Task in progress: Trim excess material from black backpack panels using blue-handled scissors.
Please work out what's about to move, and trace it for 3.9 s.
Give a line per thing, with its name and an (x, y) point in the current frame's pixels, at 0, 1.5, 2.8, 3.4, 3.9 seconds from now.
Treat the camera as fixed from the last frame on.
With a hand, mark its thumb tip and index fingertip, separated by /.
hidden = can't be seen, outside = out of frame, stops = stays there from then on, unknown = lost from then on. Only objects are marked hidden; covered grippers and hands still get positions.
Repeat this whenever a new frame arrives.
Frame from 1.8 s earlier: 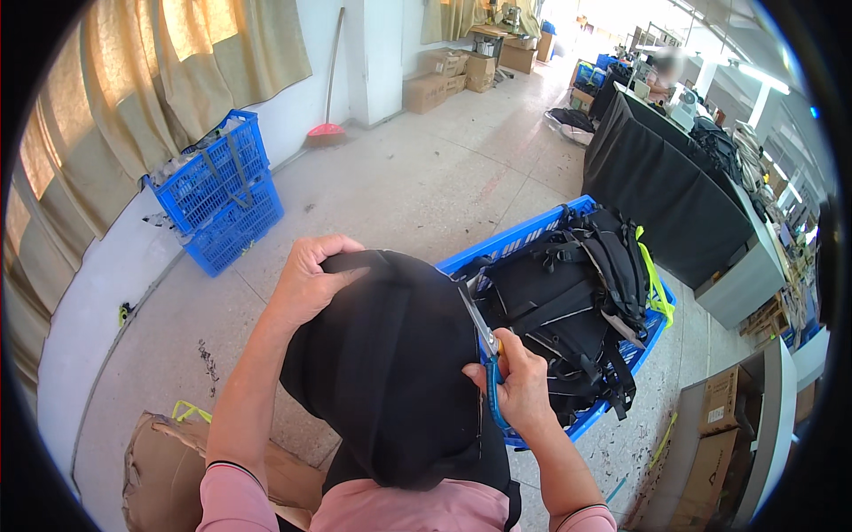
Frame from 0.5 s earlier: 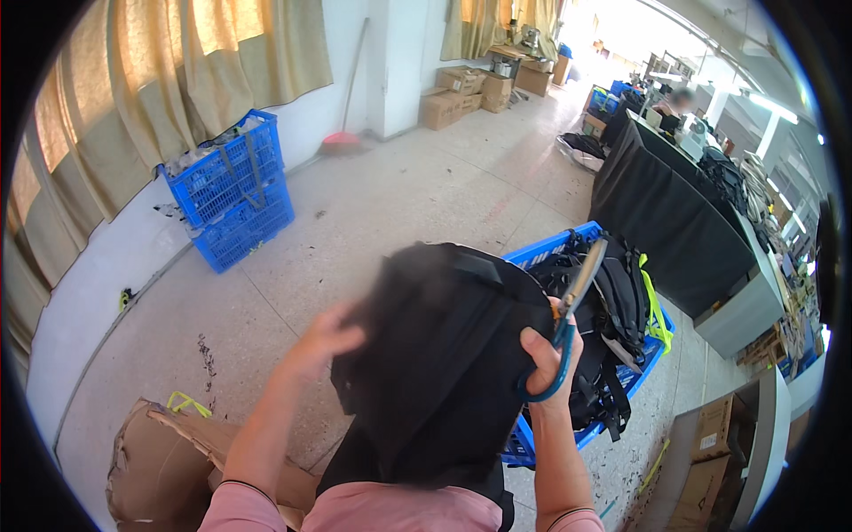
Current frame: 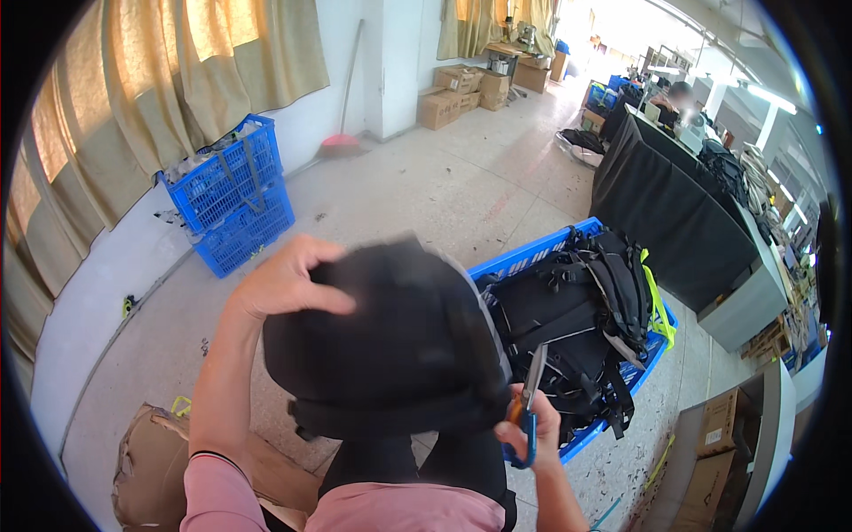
blue-handled scissors: (526, 410) (510, 417) (519, 424) (507, 425) (495, 432)
black backpack panel: (383, 339) (400, 421) (393, 416) (386, 427) (377, 429)
left hand: (355, 313)/(367, 286) (401, 422)/(424, 399) (306, 365)/(287, 342) (294, 383)/(271, 369) (292, 397)/(280, 371)
right hand: (489, 434)/(510, 390) (497, 443)/(511, 410) (500, 459)/(508, 409) (497, 460)/(498, 420) (489, 472)/(490, 425)

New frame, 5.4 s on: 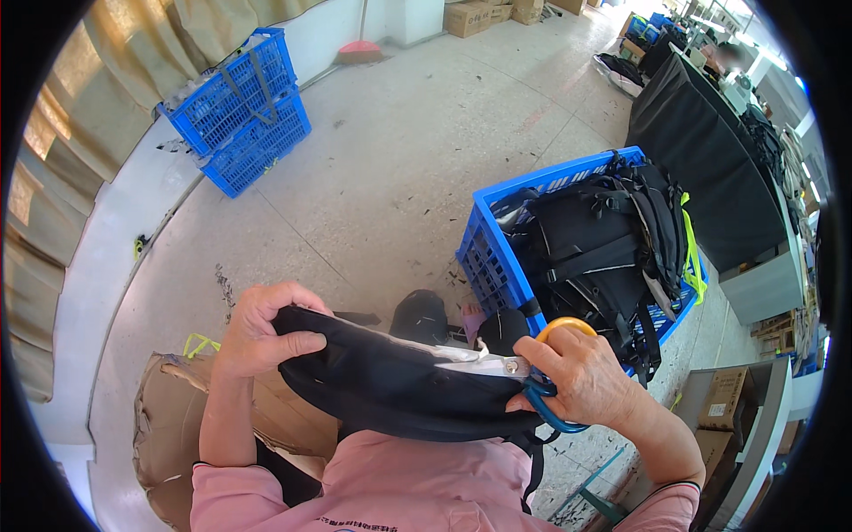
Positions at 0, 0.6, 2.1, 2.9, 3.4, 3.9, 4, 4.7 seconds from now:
blue-handled scissors: (524, 372) (525, 368) (501, 362) (485, 357) (482, 370) (440, 360) (441, 358) (630, 196)
black backpack panel: (406, 383) (404, 383) (395, 381) (394, 383) (399, 396) (399, 411) (397, 411) (197, 354)
left hand: (325, 342)/(320, 318) (327, 337)/(321, 316) (331, 340)/(324, 319) (339, 346)/(340, 325) (345, 353)/(341, 314) (379, 381)/(359, 276) (380, 381)/(359, 276) (115, 469)/(99, 446)
right hand: (510, 409)/(524, 356) (512, 415)/(523, 352) (492, 405)/(501, 350) (474, 397)/(485, 343) (476, 417)/(476, 360) (435, 408)/(431, 341) (436, 409)/(432, 344) (601, 211)/(593, 159)

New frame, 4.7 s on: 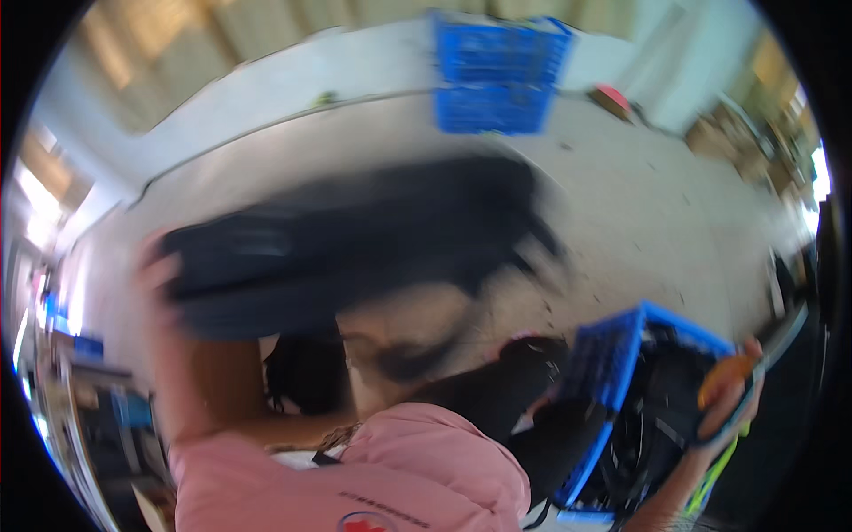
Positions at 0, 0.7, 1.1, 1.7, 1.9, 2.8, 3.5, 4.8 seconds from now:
blue-handled scissors: (745, 376) (656, 467) (695, 429) (626, 399) (595, 377) (636, 461) (625, 514) (611, 522)
black backpack panel: (720, 412) (720, 412) (725, 403) (689, 354) (653, 374) (629, 409) (564, 405) (552, 412)
left hand: (165, 272)/(166, 240) (250, 215)/(246, 197) (431, 280)/(434, 257) (654, 308)/(646, 312) (633, 309)/(637, 297) (587, 314)/(591, 294) (574, 274)/(587, 263) (552, 280)/(567, 268)
right hand: (732, 374)/(741, 339) (650, 457)/(660, 461) (691, 431)/(702, 427) (614, 411)/(643, 388) (582, 379)/(614, 363) (616, 453)/(641, 439) outside/(625, 499) outside/(615, 516)

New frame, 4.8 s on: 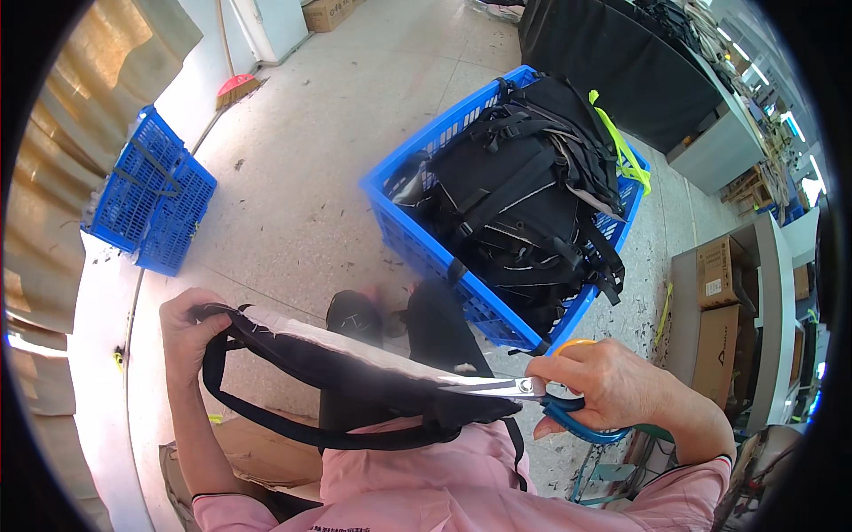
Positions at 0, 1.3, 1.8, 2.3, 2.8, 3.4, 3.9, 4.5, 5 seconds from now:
blue-handled scissors: (539, 391) (518, 353) (504, 343) (483, 335) (469, 330) (461, 325) (439, 325) (441, 323) (434, 316)
black backpack panel: (366, 375) (356, 360) (347, 354) (338, 353) (332, 358) (329, 360) (342, 359) (335, 356) (333, 364)
left hand: (227, 322)/(219, 305) (244, 314)/(236, 300) (247, 314)/(239, 300) (249, 314)/(242, 302) (251, 318)/(245, 306) (255, 317)/(249, 304) (258, 321)/(250, 309) (261, 319)/(255, 303) (262, 319)/(259, 302)
right hand: (540, 440)/(537, 381) (517, 404)/(517, 341) (506, 399)/(505, 332) (479, 393)/(484, 326) (466, 388)/(469, 318) (458, 385)/(451, 304) (441, 368)/(443, 315) (439, 370)/(441, 319) (432, 366)/(428, 301)

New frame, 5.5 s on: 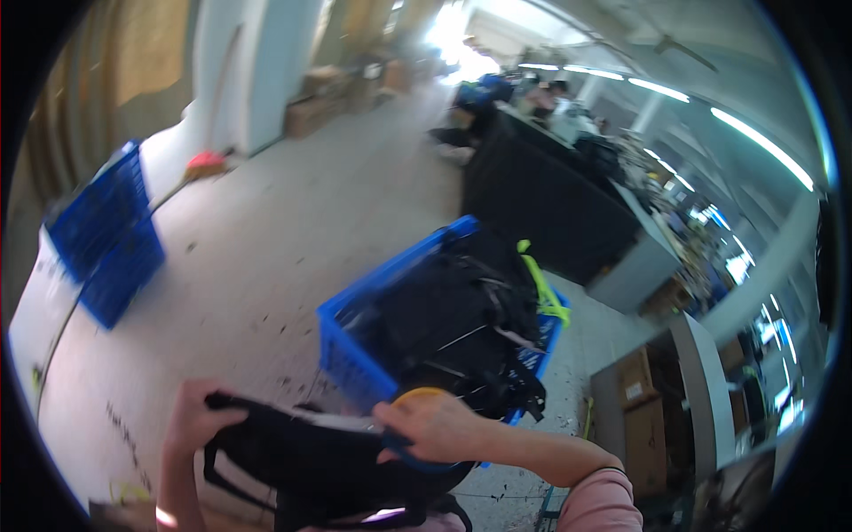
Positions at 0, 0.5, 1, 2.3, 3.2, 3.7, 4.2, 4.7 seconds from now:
blue-handled scissors: (386, 430) (370, 428) (375, 428) (403, 428) (394, 425) (382, 421) (374, 423) (370, 424)
right hand: (384, 459)/(390, 422) (372, 457)/(366, 411) (373, 455)/(371, 413) (398, 464)/(396, 411) (389, 456)/(393, 415) (380, 452)/(383, 412) (373, 451)/(383, 423) (370, 453)/(367, 410)

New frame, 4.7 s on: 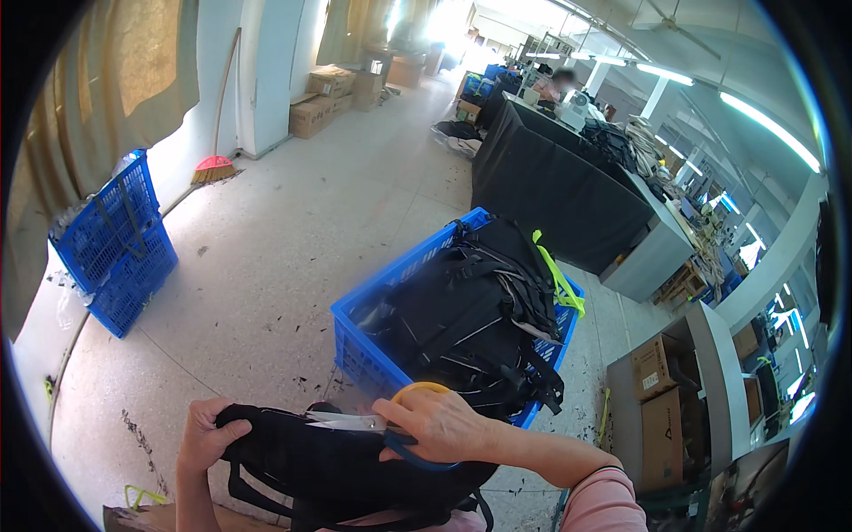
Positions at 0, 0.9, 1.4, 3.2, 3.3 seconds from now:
blue-handled scissors: (383, 426) (403, 413) (401, 425) hidden hidden
left hand: (251, 426)/(246, 424) (269, 420)/(270, 410) (273, 426)/(277, 410) (302, 423)/(292, 411) (298, 424)/(288, 413)
right hand: (385, 454)/(380, 412) (402, 451)/(393, 398) (400, 461)/(393, 416) (421, 435)/(408, 408) (419, 437)/(401, 410)

